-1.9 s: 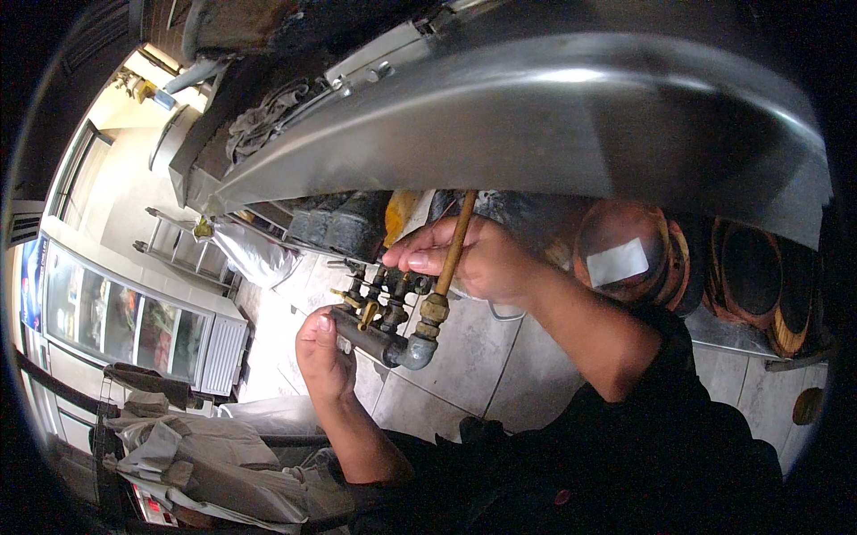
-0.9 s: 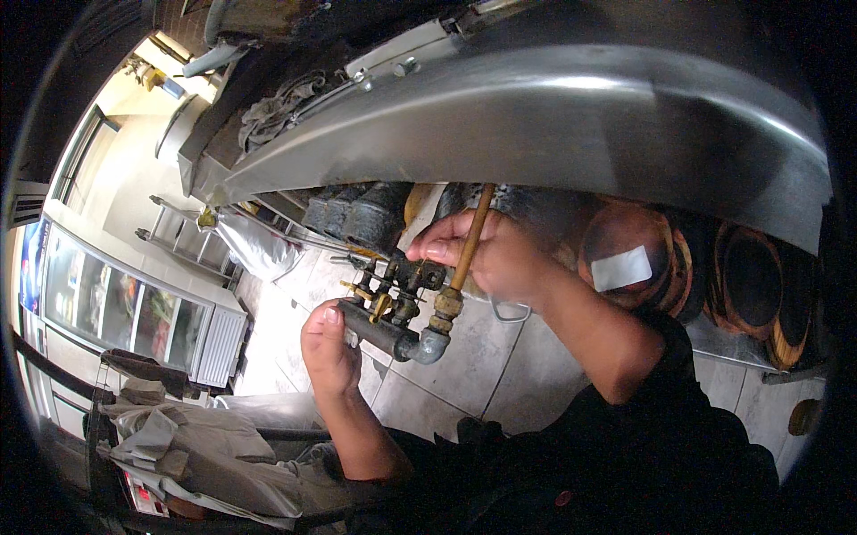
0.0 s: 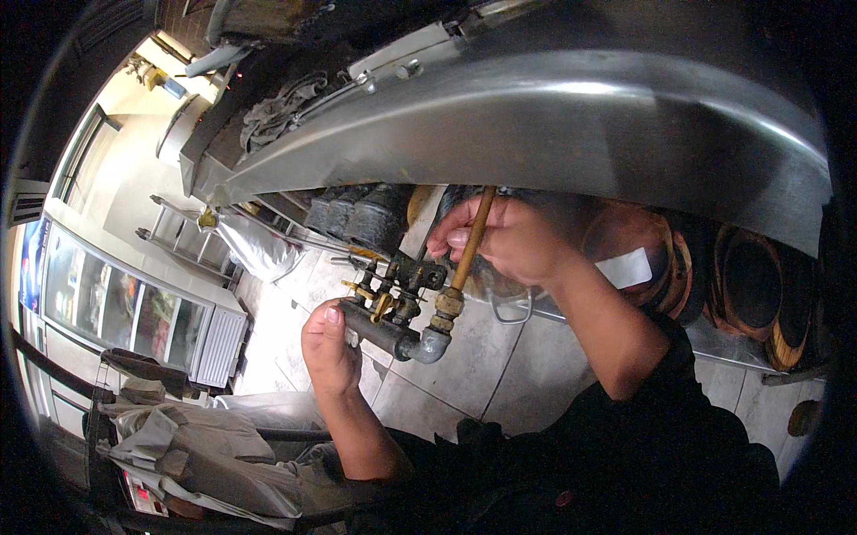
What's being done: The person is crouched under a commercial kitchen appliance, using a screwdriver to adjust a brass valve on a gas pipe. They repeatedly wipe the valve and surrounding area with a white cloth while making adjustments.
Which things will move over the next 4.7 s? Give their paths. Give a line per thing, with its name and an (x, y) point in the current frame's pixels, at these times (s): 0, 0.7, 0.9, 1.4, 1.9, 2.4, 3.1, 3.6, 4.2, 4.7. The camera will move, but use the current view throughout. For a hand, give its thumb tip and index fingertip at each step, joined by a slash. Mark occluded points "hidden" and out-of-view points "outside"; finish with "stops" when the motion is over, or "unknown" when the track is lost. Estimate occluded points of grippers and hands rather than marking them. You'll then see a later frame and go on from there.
small white cloth: (352, 337) (351, 338) (351, 337) (350, 338) (350, 339) (354, 326) (381, 325) (367, 336) (354, 344) (378, 338)
left hand: (331, 310)/(351, 302) (329, 310)/(350, 302) (329, 310)/(350, 301) (329, 312)/(349, 301) (330, 314)/(349, 305) (348, 309)/(366, 311) (402, 325)/(393, 311) (382, 340)/(381, 337) (356, 346)/(356, 339) (376, 339)/(375, 335)
right hand: (454, 238)/(443, 237) (467, 207)/(457, 212) (476, 196)/(460, 198) (468, 215)/(454, 217) (461, 219)/(455, 218) (412, 312)/(408, 293) (420, 314)/(412, 300) (425, 296)/(419, 290) (445, 284)/(412, 292) (448, 299)/(428, 298)

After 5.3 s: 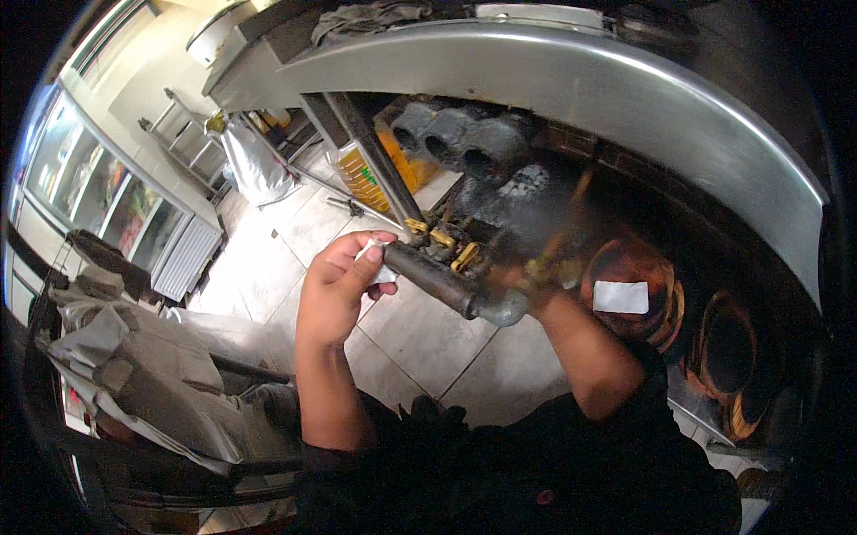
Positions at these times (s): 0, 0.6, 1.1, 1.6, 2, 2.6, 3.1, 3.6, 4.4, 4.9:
small white cloth: (375, 259) (365, 251) (362, 250) (362, 251) (362, 251) (364, 252) (364, 251) (364, 247) stops
thin metal screwdriver: hidden (499, 205) (507, 188) (507, 190) (504, 191) (498, 195) (494, 198) (489, 197) hidden hidden
left hand: (377, 244)/(390, 238) (368, 237)/(376, 229) stops
right hand: (461, 283)/(449, 268) (560, 167)/(532, 160) (556, 163)/(533, 155) (554, 162)/(533, 154) (555, 161)/(532, 153) (497, 218)/(491, 215) (502, 211)/(497, 207) (493, 213)/(491, 214) (493, 214)/(484, 211) (511, 204)/(501, 198)

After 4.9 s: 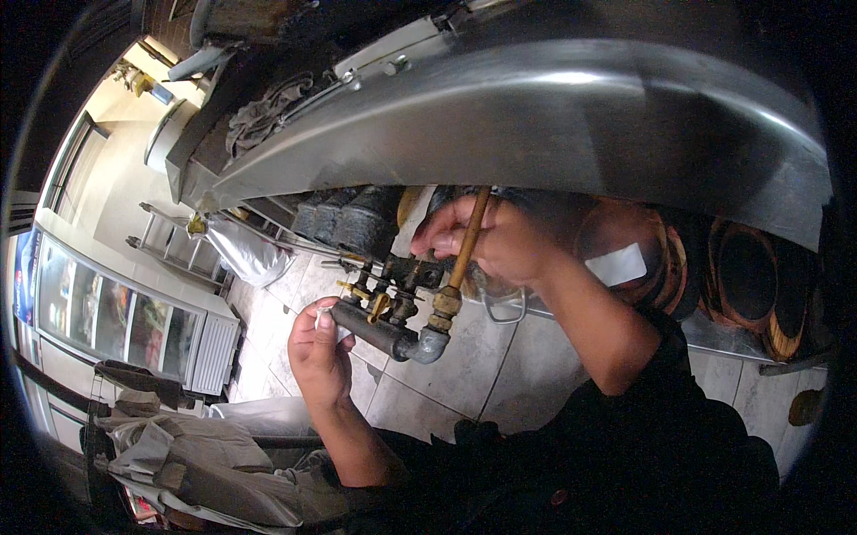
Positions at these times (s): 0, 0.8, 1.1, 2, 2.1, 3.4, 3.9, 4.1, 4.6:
small white cloth: (327, 321) (336, 321) (345, 324) (389, 327) (384, 330) (319, 327) stops
left hand: (323, 313)/(331, 301) (336, 313)/(347, 302) (351, 316)/(364, 314) (401, 328)/(390, 324) (394, 338)/(385, 336) (332, 322)/(336, 314) stops
right hand: (438, 244)/(426, 242) (449, 284)/(414, 288) (429, 321)/(406, 294) (438, 270)/(413, 271) (437, 264)/(411, 269) (469, 182)/(451, 193) (457, 197)/(459, 208) (457, 202)/(460, 208) (470, 186)/(455, 190)

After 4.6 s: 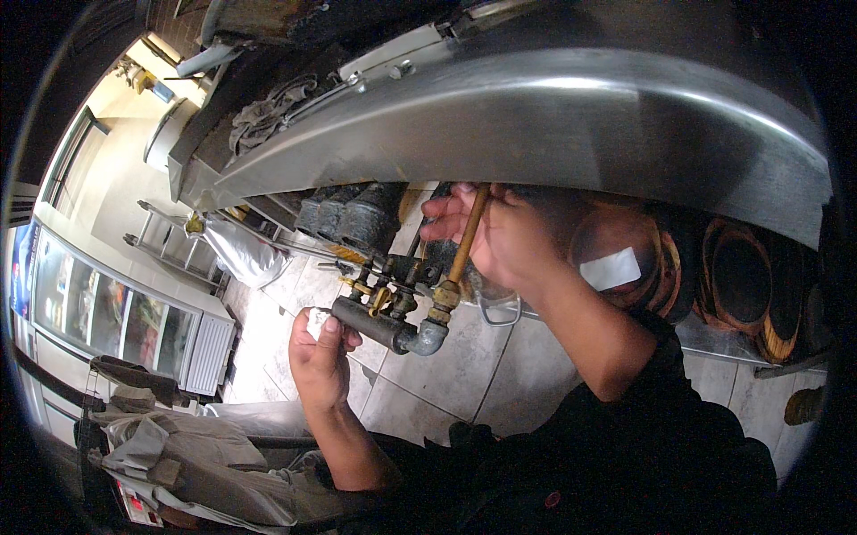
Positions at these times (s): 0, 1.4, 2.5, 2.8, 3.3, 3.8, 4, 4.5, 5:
right hand: (467, 185)/(453, 190) (434, 251)/(422, 252) (432, 247)/(424, 236) (438, 251)/(434, 245) (425, 261)/(417, 257) (424, 254)/(421, 253) (421, 255)/(415, 254) (448, 227)/(439, 224) (479, 188)/(463, 188)

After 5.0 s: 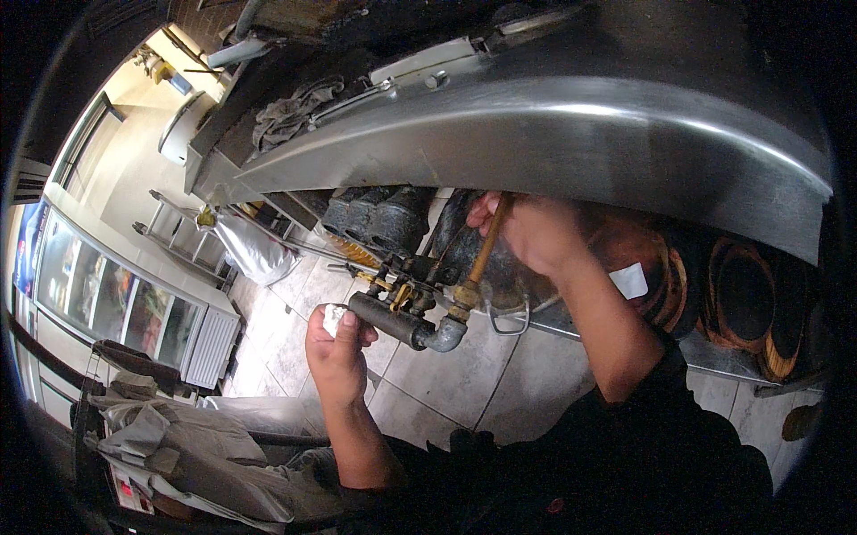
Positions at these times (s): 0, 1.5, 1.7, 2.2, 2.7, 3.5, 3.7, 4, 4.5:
small white cloth: (333, 318) (352, 320) (367, 319) (404, 324) (395, 328) (328, 320) stops
left hand: (348, 312)/(348, 308) (362, 320)/(367, 316) (377, 325)/(381, 318) (409, 327)/(400, 318) (398, 337)/(387, 339) (345, 307)/(353, 305) (345, 307)/(351, 304) stops
right hand: (498, 196)/(483, 196) (454, 274)/(430, 281) (455, 271)/(432, 273) (461, 281)/(431, 274) (463, 291)/(435, 281) (466, 221)/(464, 224) (489, 194)/(476, 194) (476, 205)/(474, 209) (486, 199)/(473, 199)

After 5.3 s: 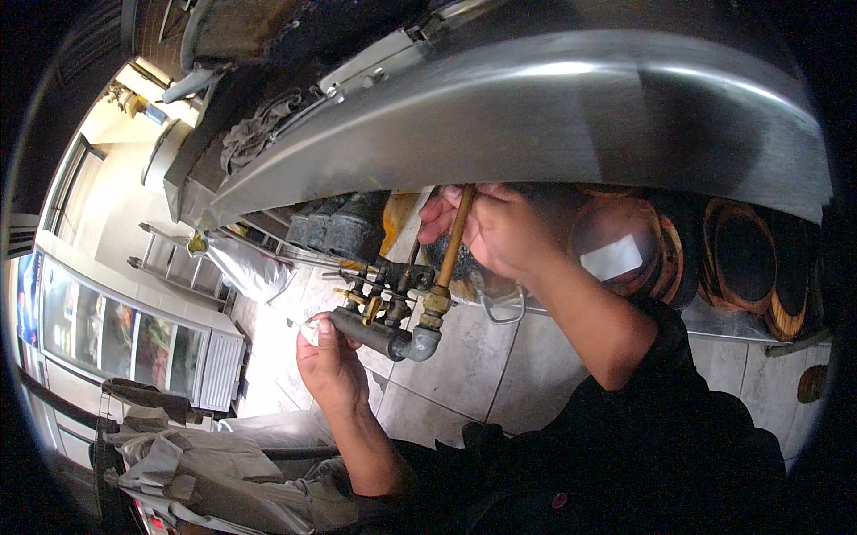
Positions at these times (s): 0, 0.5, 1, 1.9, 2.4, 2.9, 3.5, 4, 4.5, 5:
left hand: (322, 320)/(328, 312) (323, 318)/(331, 311) (382, 331)/(392, 325) (335, 325)/(347, 317) (329, 323)/(338, 306) stops
right hand: (454, 191)/(438, 193) (416, 295)/(411, 269) (416, 285)/(414, 265) (425, 284)/(419, 255) (476, 178)/(455, 183) (453, 195)/(435, 198) (457, 189)/(441, 189) (456, 190)/(440, 192) (456, 188)/(441, 188) (453, 198)/(442, 198)

